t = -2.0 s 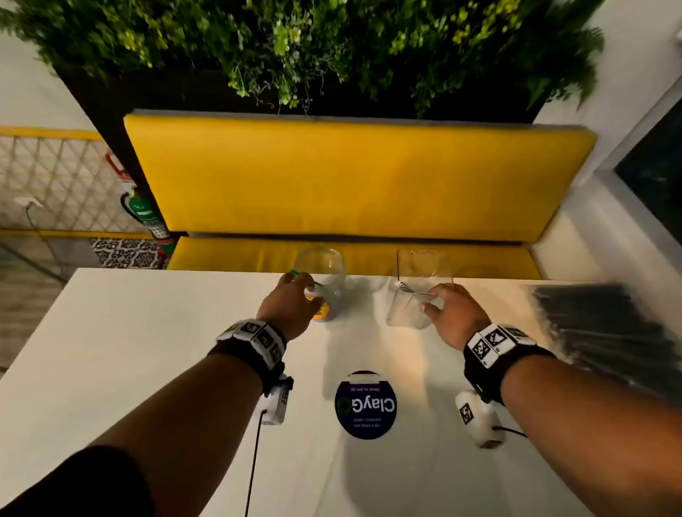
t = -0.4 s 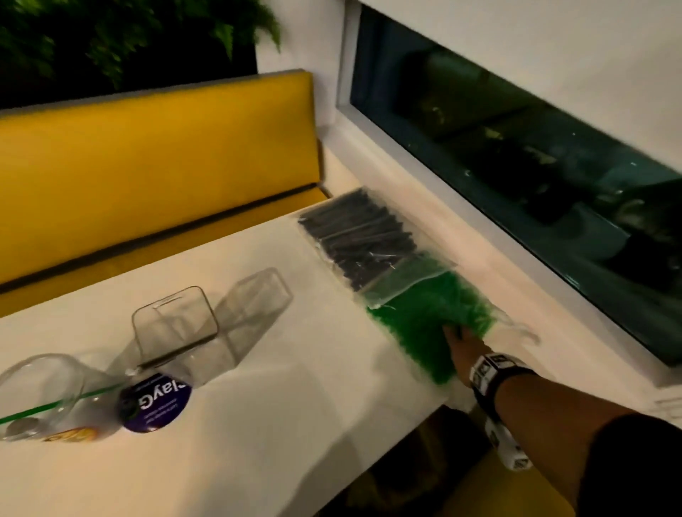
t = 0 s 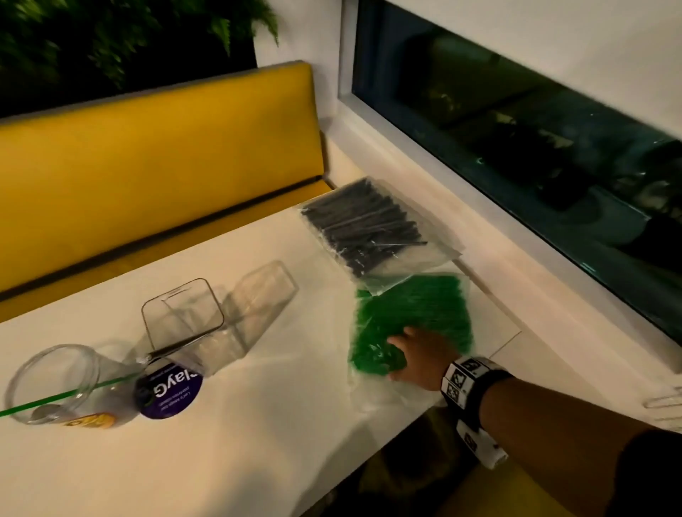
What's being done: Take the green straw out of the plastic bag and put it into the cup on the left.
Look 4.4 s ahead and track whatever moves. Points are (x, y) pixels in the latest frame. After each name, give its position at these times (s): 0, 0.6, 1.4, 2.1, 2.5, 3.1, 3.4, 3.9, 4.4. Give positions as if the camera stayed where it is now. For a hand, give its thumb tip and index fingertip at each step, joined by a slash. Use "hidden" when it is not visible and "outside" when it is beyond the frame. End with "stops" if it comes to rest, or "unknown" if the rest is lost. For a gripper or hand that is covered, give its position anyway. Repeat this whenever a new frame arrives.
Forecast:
plastic bag of green straws: hidden hidden (198, 466) (194, 469) (161, 502) (209, 486) (180, 502) (175, 496) (164, 496)
bundle of green straws: hidden hidden hidden hidden hidden hidden (154, 443) outside (4, 389)

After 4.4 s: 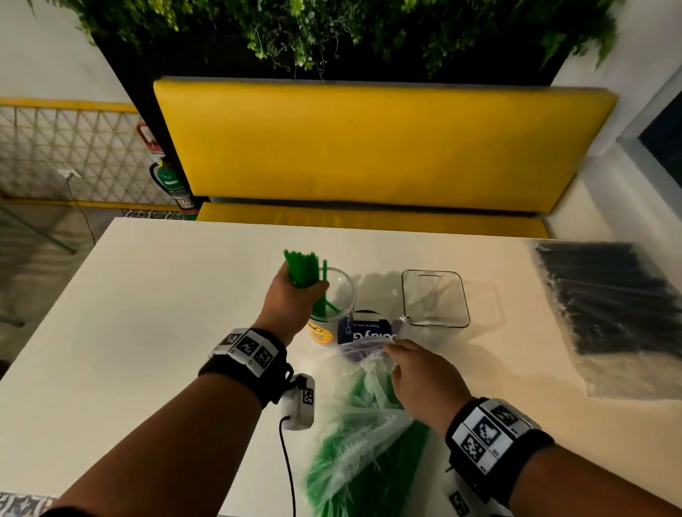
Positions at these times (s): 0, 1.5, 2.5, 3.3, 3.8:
plastic bag of green straws: (364, 432) (374, 445) (340, 433) (337, 419) (338, 430)
bundle of green straws: (307, 281) (324, 286) hidden hidden hidden
bundle of green straws: hidden (371, 395) (257, 262) hidden hidden
left hand: (326, 282)/(313, 267) (374, 418)/(374, 411) (254, 224)/(252, 223) (325, 265)/(293, 208) (353, 320)/(356, 317)
right hand: (395, 364)/(381, 341) (415, 384)/(397, 366) (384, 373)/(350, 347) (368, 355)/(339, 313) (366, 351)/(349, 328)

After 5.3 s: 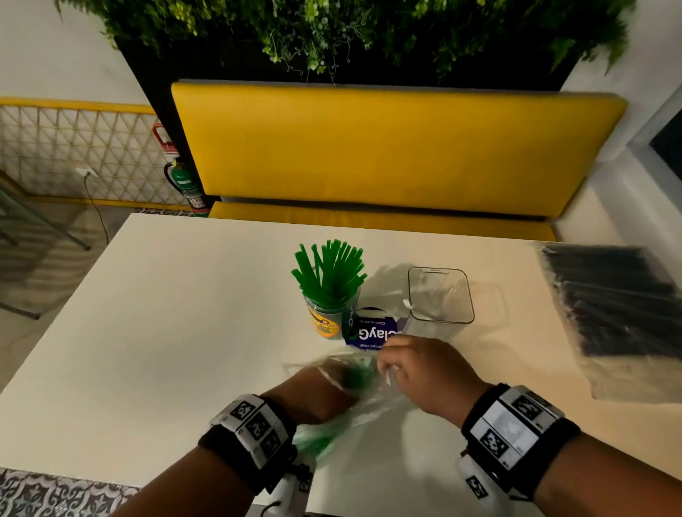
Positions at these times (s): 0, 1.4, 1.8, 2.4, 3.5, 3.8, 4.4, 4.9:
plastic bag of green straws: (352, 403) (333, 402) (337, 394) (339, 393) (359, 385) (345, 382) (369, 400) (371, 379)
bundle of green straws: (343, 394) (271, 257) (285, 245) hidden hidden hidden hidden hidden
bundle of green straws: hidden hidden hidden hidden hidden hidden (364, 393) (375, 384)
left hand: (357, 389)/(358, 396) (255, 213)/(253, 215) (282, 212)/(279, 215) (368, 300)/(360, 243) (372, 406)/(361, 381) (374, 404)/(364, 390) (367, 401)/(363, 382) (374, 394)/(370, 385)
right hand: (394, 369)/(379, 373) (375, 336)/(344, 294) (381, 333)/(345, 287) (375, 333)/(349, 303) (360, 344)/(356, 344) (368, 368)/(353, 379) (397, 387)/(383, 360) (409, 374)/(389, 352)

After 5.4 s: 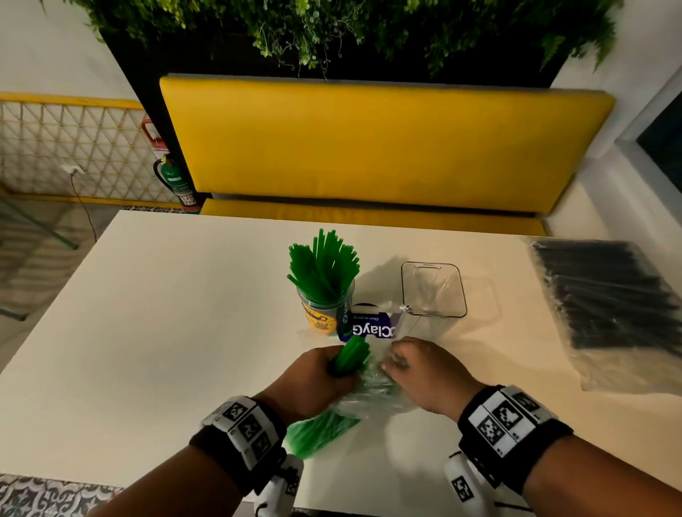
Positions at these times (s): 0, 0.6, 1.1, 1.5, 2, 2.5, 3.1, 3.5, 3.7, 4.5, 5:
plastic bag of green straws: (368, 394) (355, 378) (335, 384) (325, 374) (323, 370) (316, 373) (322, 380) (339, 369) (335, 374) (360, 385) (350, 361)
bundle of green straws: (332, 389) (303, 322) (269, 247) (270, 232) hidden hidden hidden hidden hidden hidden hidden
bundle of green straws: hidden hidden (321, 369) (321, 369) (321, 369) (321, 369) (321, 369) (291, 385) (321, 380) (293, 402) (355, 378)
left hand: (355, 382)/(348, 377) (324, 302)/(327, 305) (256, 213)/(255, 213) (267, 201)/(266, 204) (319, 241)/(278, 195) (345, 266)/(346, 233) (311, 252)/(316, 235) (357, 371)/(358, 375) (354, 410)/(349, 384) (338, 419)/(339, 392) (357, 404)/(352, 387)
right hand: (379, 360)/(399, 371) (414, 375)/(381, 344) (377, 340)/(339, 294) (374, 329)/(337, 287) (373, 329)/(335, 285) (369, 326)/(335, 284) (368, 350)/(353, 296) (359, 357)/(345, 344) (357, 372)/(339, 359) (387, 418)/(391, 422) (382, 375)/(378, 369)

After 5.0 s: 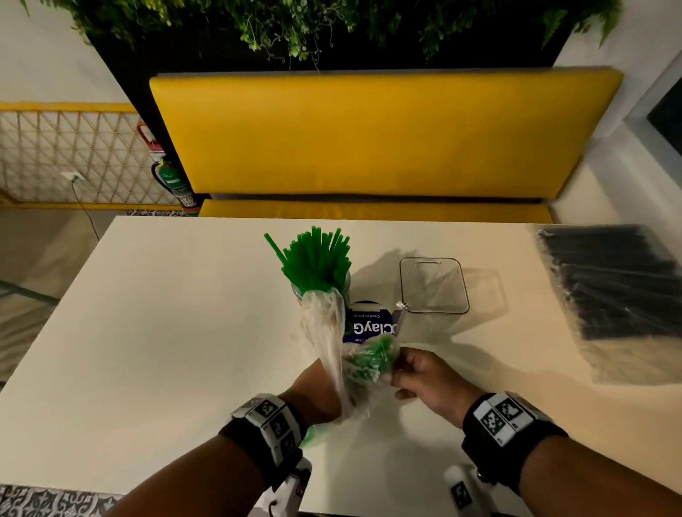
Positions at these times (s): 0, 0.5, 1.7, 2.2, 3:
plastic bag of green straws: (350, 362) (368, 347) (336, 382) (335, 388) (335, 388)
bundle of green straws: (357, 378) (324, 359) (266, 227) (271, 221) (269, 235)
left hand: (359, 406)/(354, 388) (345, 367)/(340, 365) (288, 217)/(291, 220) (292, 212)/(295, 215) (280, 213)/(276, 220)
right hand: (384, 376)/(380, 370) (407, 389)/(404, 356) (370, 345)/(356, 346) (339, 314)/(330, 285) (329, 294)/(337, 295)

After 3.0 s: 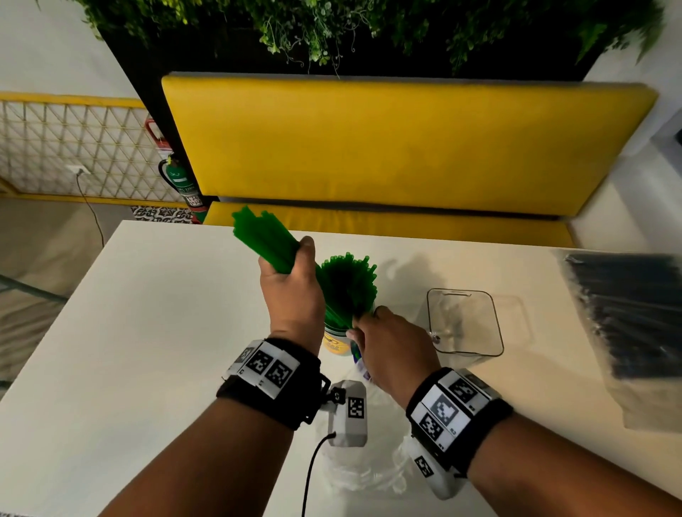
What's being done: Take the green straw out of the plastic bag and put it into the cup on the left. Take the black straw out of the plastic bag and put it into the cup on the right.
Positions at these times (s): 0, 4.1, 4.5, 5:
plastic bag of black straws: hidden hidden (490, 423) (414, 457)

